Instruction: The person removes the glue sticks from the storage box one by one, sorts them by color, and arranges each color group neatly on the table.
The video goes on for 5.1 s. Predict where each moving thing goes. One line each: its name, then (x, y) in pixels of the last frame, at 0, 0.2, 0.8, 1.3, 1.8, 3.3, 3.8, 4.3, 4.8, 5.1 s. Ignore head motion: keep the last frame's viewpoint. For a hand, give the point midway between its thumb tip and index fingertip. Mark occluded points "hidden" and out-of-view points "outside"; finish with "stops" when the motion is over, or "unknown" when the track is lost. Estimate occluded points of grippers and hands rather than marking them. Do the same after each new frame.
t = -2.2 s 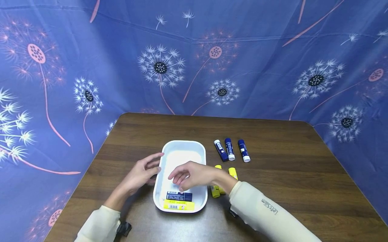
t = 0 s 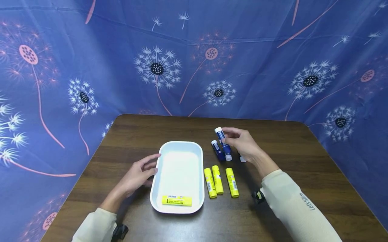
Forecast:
blue glue stick with white base: (222, 138) (235, 138) (253, 148) (254, 150) (254, 151) (248, 149) stops
right hand: (226, 135) (238, 134) (258, 143) (258, 146) (258, 146) (203, 155) (179, 187) (175, 201) (174, 208) (174, 207)

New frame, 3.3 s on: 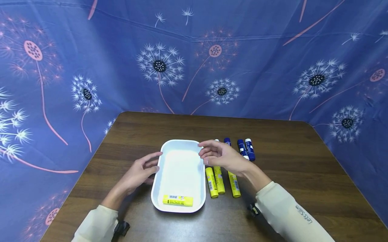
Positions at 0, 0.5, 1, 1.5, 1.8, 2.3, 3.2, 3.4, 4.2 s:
yellow glue stick: (178, 200) (178, 200) (178, 200) (178, 202) (178, 202) (176, 192) (240, 167) (247, 172) (250, 183)
right hand: (205, 155) (181, 186) (176, 200) (175, 206) (175, 206) (173, 194) (242, 160) (251, 168) (254, 178)

